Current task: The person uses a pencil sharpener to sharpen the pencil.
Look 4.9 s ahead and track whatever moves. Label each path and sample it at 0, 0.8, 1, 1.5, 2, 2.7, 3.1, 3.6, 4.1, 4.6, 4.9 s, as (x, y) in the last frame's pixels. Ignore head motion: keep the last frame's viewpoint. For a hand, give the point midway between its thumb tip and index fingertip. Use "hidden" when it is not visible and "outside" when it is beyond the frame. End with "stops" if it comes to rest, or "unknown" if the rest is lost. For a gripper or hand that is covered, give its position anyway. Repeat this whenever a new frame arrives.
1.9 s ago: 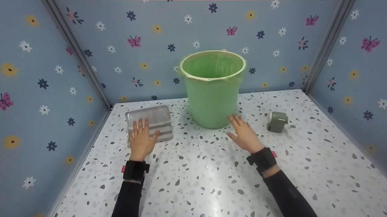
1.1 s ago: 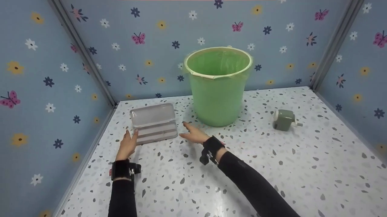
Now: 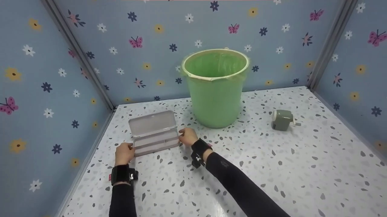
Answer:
translucent grey pencil case: (154, 133) (163, 136) (166, 138) (175, 141) (186, 142) (199, 142) stops
left hand: (129, 143) (137, 148) (140, 151) (149, 154) (159, 154) (171, 154) (178, 147) (192, 148) (192, 150) (191, 145) (189, 142)
right hand: (176, 132) (183, 136) (186, 138) (196, 143) (206, 145) (219, 147) stops

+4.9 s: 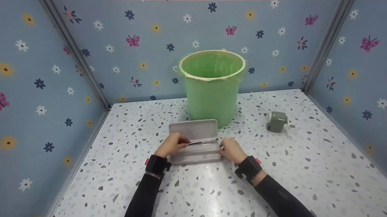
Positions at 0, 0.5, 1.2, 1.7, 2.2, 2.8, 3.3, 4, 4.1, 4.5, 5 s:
thin dark pencil: (192, 143) (191, 142) (190, 142) (190, 142) (189, 142) (190, 141) (190, 141) (190, 142) (191, 142) (194, 142) (208, 141)
green hand-crank pencil sharpener: (277, 122) (277, 122) (274, 122) (276, 121) (276, 122) (273, 127) (265, 135) (245, 141) (243, 142) (238, 144) (237, 144)
left hand: (185, 142) (185, 141) (184, 142) (184, 142) (183, 141) (182, 141) (182, 141) (183, 141) (184, 141) (188, 141) (201, 140)
right hand: (215, 147) (221, 139) (265, 113) (271, 116) (270, 117) (267, 122) (259, 129) (240, 137) (238, 138) (233, 141) (233, 141)

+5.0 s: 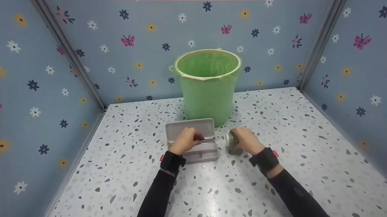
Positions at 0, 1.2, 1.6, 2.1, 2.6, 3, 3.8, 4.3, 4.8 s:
thin dark pencil: (204, 140) (217, 141) (218, 140) (222, 140) (224, 140) (223, 141) hidden hidden hidden
left hand: (198, 139) (211, 139) (213, 138) (218, 138) (220, 138) (220, 138) (234, 138) stops
right hand: (229, 139) (230, 139) (230, 139) (230, 138) (230, 138) (229, 139) (245, 139) (244, 142) (244, 147)

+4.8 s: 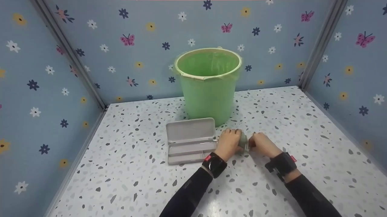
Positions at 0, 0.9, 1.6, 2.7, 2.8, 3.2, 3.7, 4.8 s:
right hand: (245, 146) (246, 133) (244, 132) (248, 147) (248, 147) (247, 144) (245, 139) (244, 128)

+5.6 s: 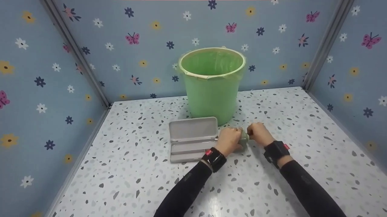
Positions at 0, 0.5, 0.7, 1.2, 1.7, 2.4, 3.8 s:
right hand: (244, 135) (245, 143) (246, 145) (247, 145) (248, 141) (247, 129) (245, 142)

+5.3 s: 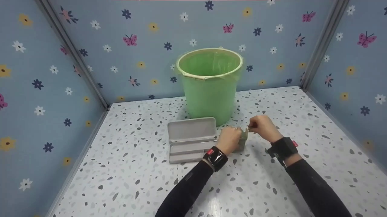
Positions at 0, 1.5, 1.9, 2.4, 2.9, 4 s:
right hand: (245, 127) (247, 144) (248, 142) (246, 131) (243, 125) (244, 139)

